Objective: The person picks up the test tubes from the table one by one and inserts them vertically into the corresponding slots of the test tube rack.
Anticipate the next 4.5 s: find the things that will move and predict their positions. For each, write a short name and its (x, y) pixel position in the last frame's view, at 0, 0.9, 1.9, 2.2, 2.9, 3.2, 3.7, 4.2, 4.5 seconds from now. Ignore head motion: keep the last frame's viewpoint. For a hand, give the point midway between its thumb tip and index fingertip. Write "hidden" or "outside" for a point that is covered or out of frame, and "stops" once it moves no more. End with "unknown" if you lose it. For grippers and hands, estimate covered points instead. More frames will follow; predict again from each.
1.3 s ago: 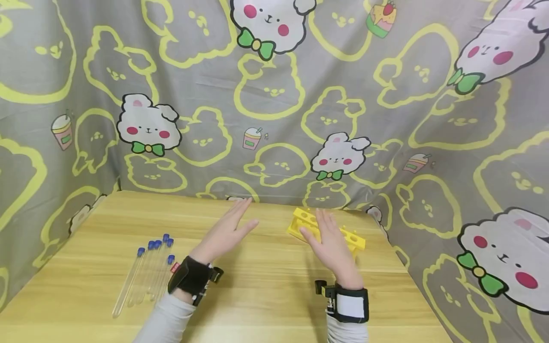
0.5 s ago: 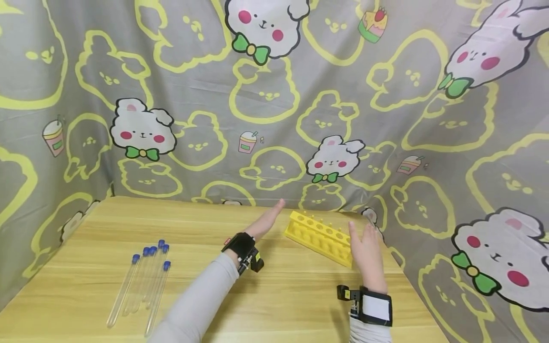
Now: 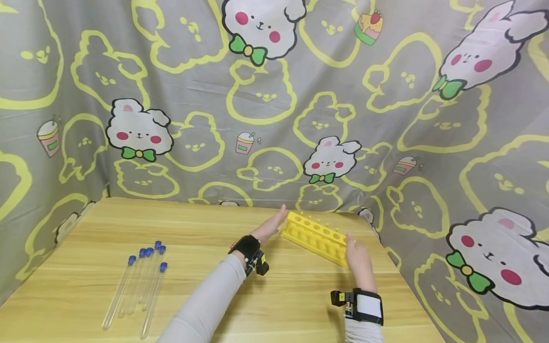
yellow test tube rack: (316, 238) (284, 234) (255, 242) stops
left hand: (292, 208) (258, 214) (228, 240) (227, 240) (129, 249) (123, 270) (126, 280) (125, 281) (126, 270)
right hand: (360, 238) (322, 230) (290, 236) stops

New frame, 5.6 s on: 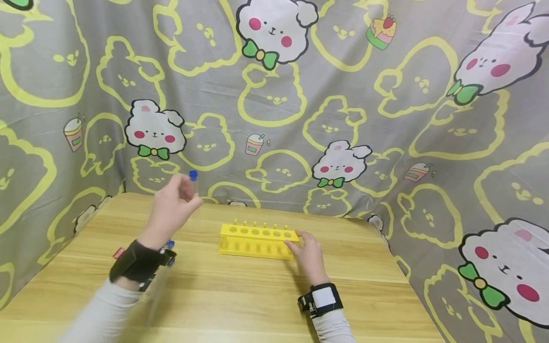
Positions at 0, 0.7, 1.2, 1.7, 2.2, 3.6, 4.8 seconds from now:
clear test tube with blue cap: (184, 213) (262, 214) (284, 222) (287, 229) (287, 233) stops
left hand: (199, 193) (273, 197) (294, 205) (295, 216) (294, 225) (294, 225) (208, 212)

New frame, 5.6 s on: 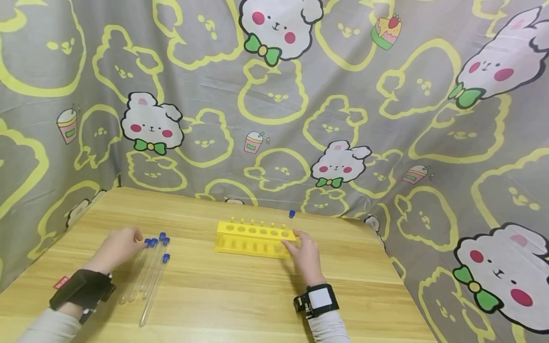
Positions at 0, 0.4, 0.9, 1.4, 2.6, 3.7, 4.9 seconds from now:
clear test tube with blue cap: (135, 273) (135, 273) (137, 272) (136, 267) (161, 229) (245, 212) (275, 229)
left hand: (146, 243) (140, 256) (144, 259) (146, 255) (177, 206) (257, 194) (283, 215)

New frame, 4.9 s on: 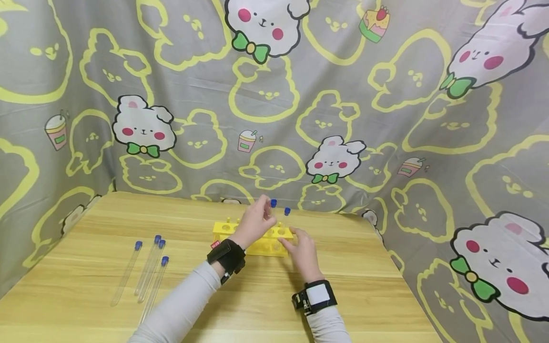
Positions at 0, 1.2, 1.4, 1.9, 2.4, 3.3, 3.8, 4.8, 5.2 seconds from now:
clear test tube with blue cap: (126, 275) (126, 275) (126, 275) (126, 275) (126, 275) (126, 275) (131, 274) (129, 260) (135, 245)
left hand: (277, 213) (278, 218) (278, 217) (231, 210) (177, 220) (137, 255) (141, 257) (144, 240) (151, 219)

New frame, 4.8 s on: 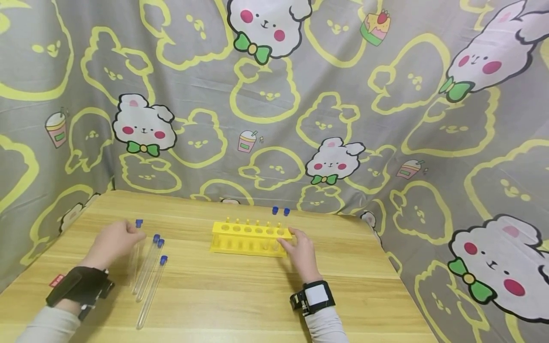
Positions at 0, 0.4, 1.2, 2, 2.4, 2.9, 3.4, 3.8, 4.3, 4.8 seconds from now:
clear test tube with blue cap: (130, 258) (136, 242) (203, 218) (249, 218) (254, 221) (257, 228) stops
left hand: (143, 239) (151, 218) (216, 194) (258, 198) (263, 201) (264, 212) (267, 215) (267, 217) (268, 217) (248, 211)

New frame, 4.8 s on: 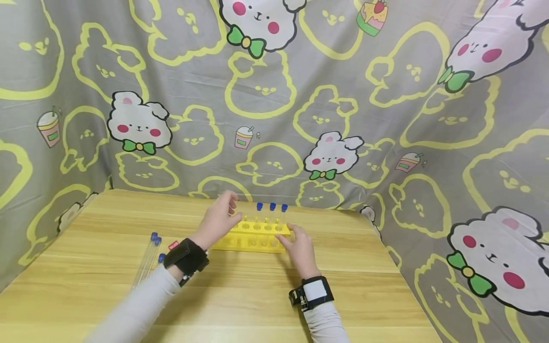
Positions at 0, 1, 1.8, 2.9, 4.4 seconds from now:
clear test tube with blue cap: (143, 265) (143, 265) (141, 265) (139, 259) (182, 219)
left hand: (245, 208) (162, 233) (150, 248) (151, 244) (196, 197)

